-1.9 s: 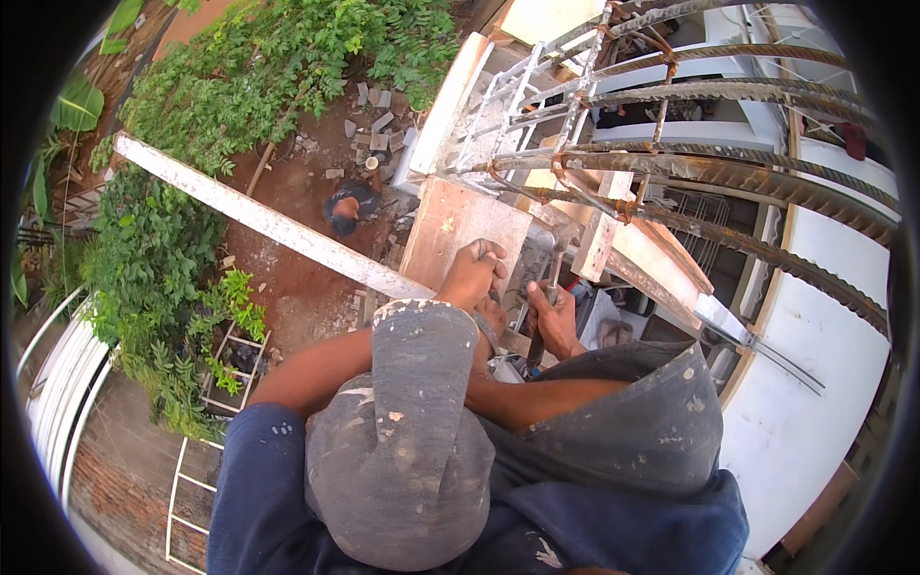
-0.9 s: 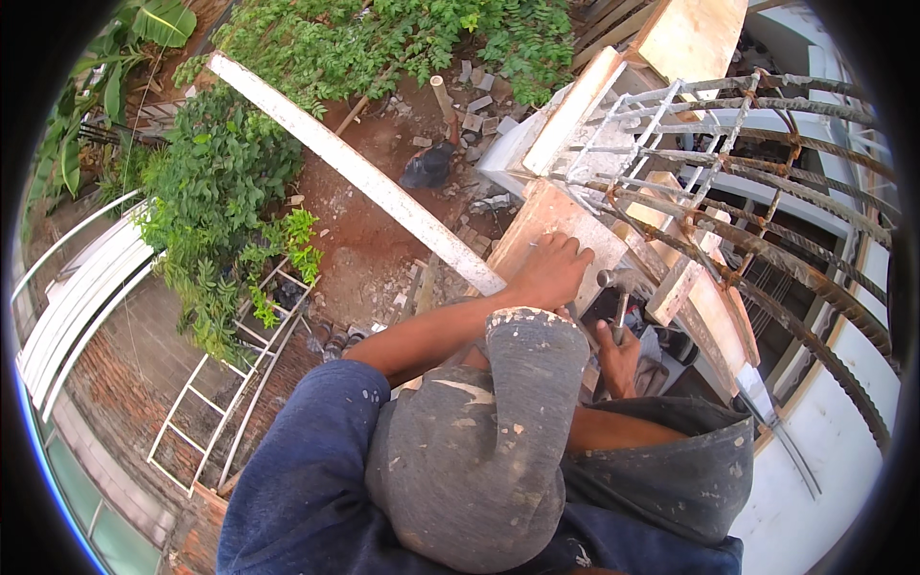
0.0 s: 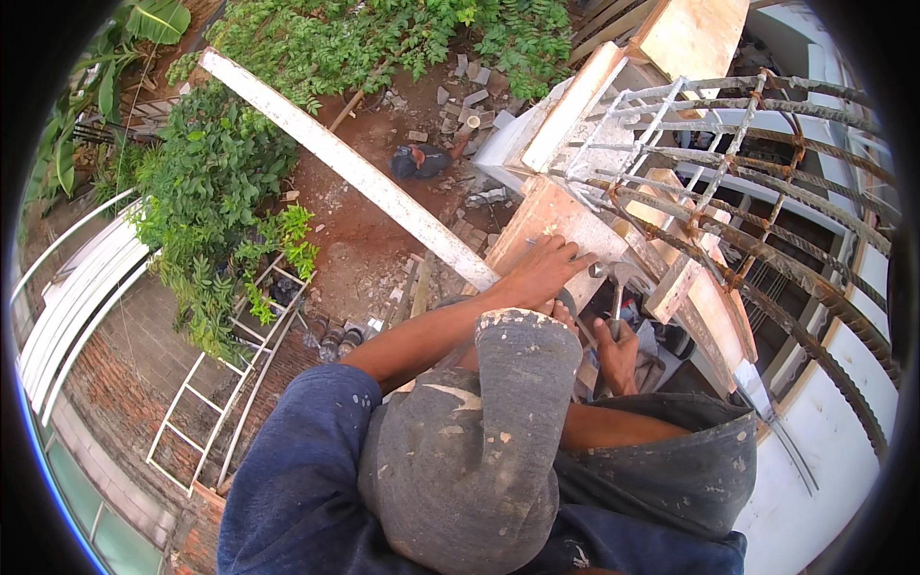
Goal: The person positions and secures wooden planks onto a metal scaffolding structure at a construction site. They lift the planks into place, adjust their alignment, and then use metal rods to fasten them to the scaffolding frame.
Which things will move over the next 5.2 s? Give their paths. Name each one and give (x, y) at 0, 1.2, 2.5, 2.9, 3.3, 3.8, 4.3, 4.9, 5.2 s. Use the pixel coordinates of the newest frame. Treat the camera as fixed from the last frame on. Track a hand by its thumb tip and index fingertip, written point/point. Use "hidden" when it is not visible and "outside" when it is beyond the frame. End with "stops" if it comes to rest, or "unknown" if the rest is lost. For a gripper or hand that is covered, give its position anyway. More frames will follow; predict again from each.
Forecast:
claw hammer: (617, 302) (608, 281) (579, 248) (567, 244) (557, 257) (558, 257) (562, 254) (573, 263) (573, 263)
metal nails: hidden hidden hidden hidden hidden hidden (529, 275) (503, 267) (470, 246)
left hand: (567, 279)/(591, 257) (552, 285)/(577, 267) (556, 304)/(575, 283) (558, 309)/(575, 284) (549, 303)/(566, 284) (548, 300)/(562, 285) (510, 266)/(519, 258) (517, 262)/(522, 254) (491, 237)/(492, 228)
right hand: (598, 322)/(599, 330) (600, 302)/(606, 295) (583, 266)/(589, 241) (574, 270)/(576, 246) (565, 284)/(565, 256) (573, 289)/(576, 264) (579, 283)/(585, 266) (531, 274)/(535, 272) (529, 276)/(529, 277)

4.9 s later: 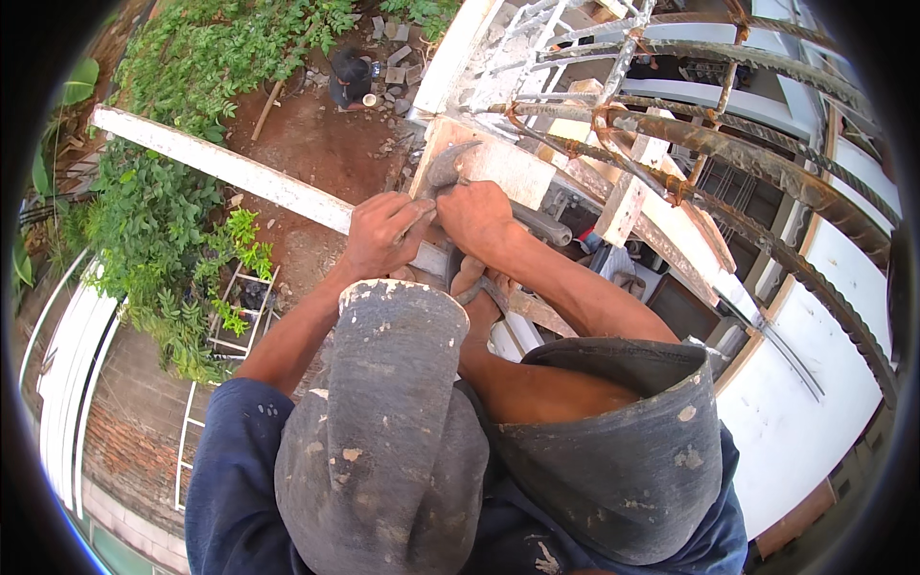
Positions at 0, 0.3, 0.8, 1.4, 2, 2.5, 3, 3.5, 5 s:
metal nails: (413, 226) (372, 212) (433, 143) (400, 157) (352, 180) hidden hidden hidden hidden
left hand: (428, 216)/(429, 206) (393, 197)/(389, 187) (455, 146)/(447, 132) (420, 151)/(418, 145) (374, 164)/(376, 156) (417, 212)/(425, 188) (328, 200)/(350, 212) (364, 534)/(361, 525) outside
right hand: (453, 223)/(458, 220) (452, 226)/(454, 227) (450, 229)/(451, 225) (456, 231)/(457, 230) (440, 241)/(443, 232) (423, 233)/(431, 222) (418, 271)/(397, 244) (665, 296)/(668, 274) unknown

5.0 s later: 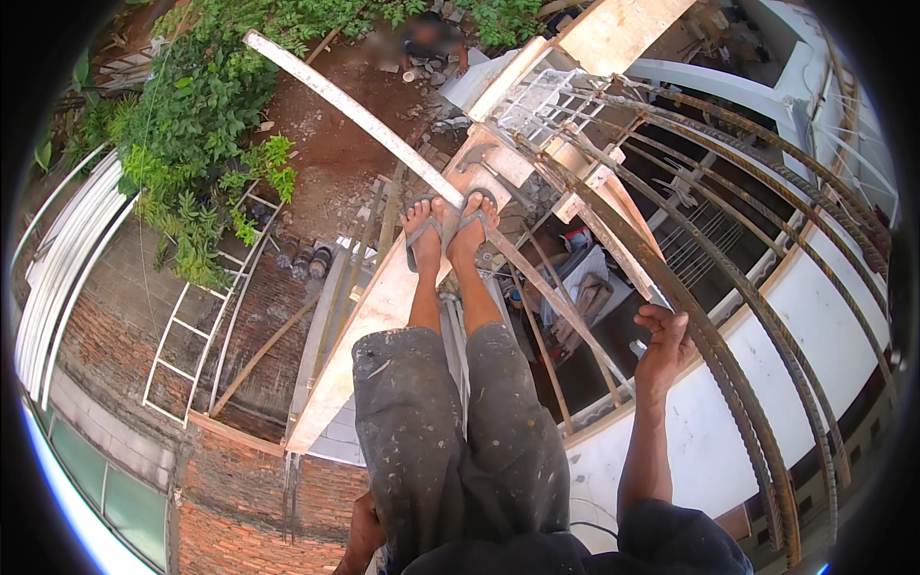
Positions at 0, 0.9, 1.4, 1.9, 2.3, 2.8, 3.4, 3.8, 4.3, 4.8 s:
plywood formwork box with cross batten: (601, 201) (604, 211) (610, 211) (602, 213) (571, 234) (563, 225) (495, 166) (510, 112) (466, 91) (404, 85)
left hand: (404, 512)/(398, 498) (529, 150)/(561, 125) (538, 166)/(563, 151) (543, 163)/(568, 153) (520, 218)/(550, 211) (536, 233)/(538, 218) (440, 140)/(449, 111) (457, 182)/(468, 145) (452, 155)/(490, 135) (371, 125)/(400, 98)
right hand: (677, 314)/(672, 291) (587, 236)/(604, 224) (587, 217)/(597, 212) (618, 254)/(626, 245) (614, 279)/(623, 265) (613, 301)/(620, 268) (562, 221)/(567, 224) (569, 139)/(559, 133) (494, 123)/(510, 95) (464, 204)/(503, 127)

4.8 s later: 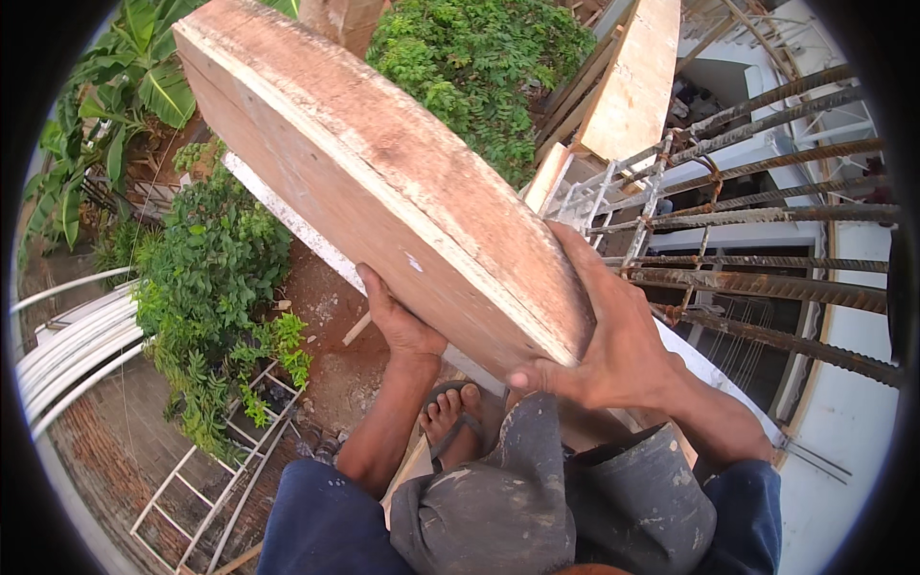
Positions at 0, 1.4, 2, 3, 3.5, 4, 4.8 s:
plywood formwork box with cross batten: (395, 194) (462, 257) (392, 224) (416, 256) (414, 261) (413, 254) (427, 244)
left hand: (354, 268)/(397, 232) (294, 193)/(333, 148) (312, 208)/(330, 196) (344, 209)/(358, 207) (341, 206)/(350, 208) (344, 191)/(351, 196) (353, 121)/(349, 135)
right hand: (523, 385)/(565, 229) (561, 275)/(592, 189) (485, 262)/(495, 241) (477, 272)/(486, 277) (498, 311)/(503, 278) (580, 369)/(558, 352) (549, 351)/(526, 335)

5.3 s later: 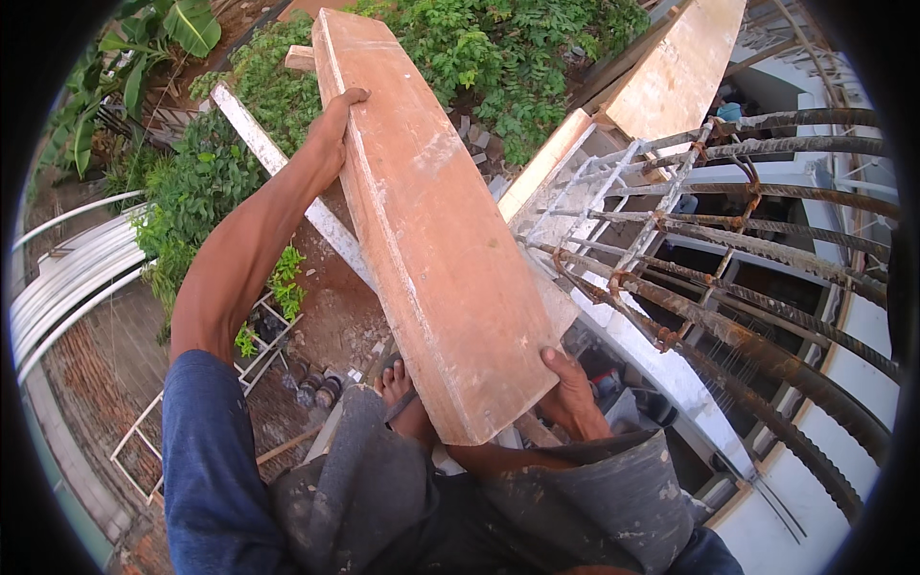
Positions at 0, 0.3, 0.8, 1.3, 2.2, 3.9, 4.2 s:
claw hammer: hidden hidden (497, 289) (568, 315) (656, 349) hidden hidden
plywood formwork box with cross batten: (428, 230) (478, 254) (539, 253) (480, 291) (424, 325) (473, 270) (470, 259)
left hand: (368, 93)/(372, 104) (409, 68)/(408, 90) (445, 61)/(426, 79) (423, 77)/(420, 92) (409, 102)/(407, 112) (432, 118)/(424, 131) (425, 114)/(418, 135)
right hand: (545, 352)/(525, 333) (589, 351)/(555, 335) (605, 349)/(570, 341) (574, 324)/(566, 321) (659, 357)/(665, 348) (545, 353)/(518, 353) (538, 351)/(516, 343)

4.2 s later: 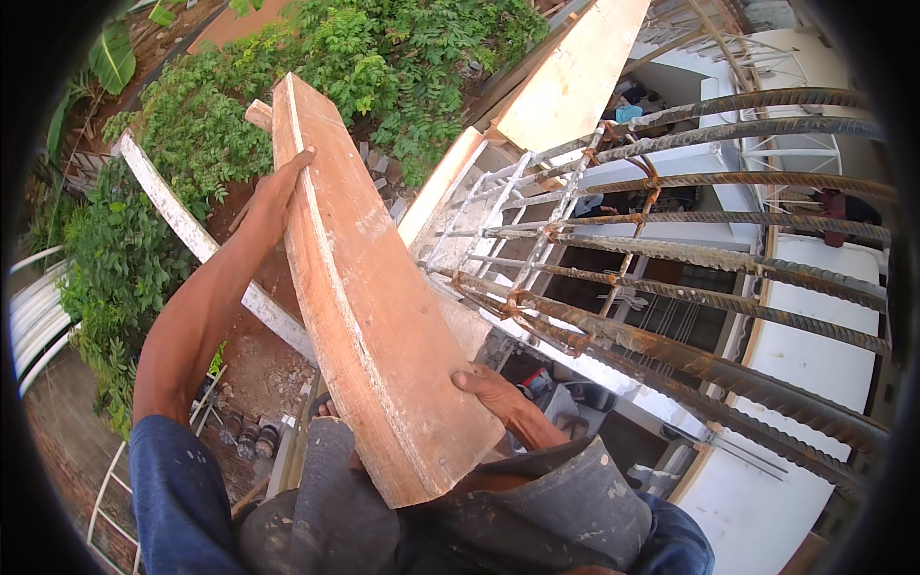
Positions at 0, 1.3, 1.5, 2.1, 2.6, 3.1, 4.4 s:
right hand: (452, 375)/(432, 369) (461, 359)/(440, 369) (460, 354)/(440, 365) (456, 353)/(436, 363) unknown

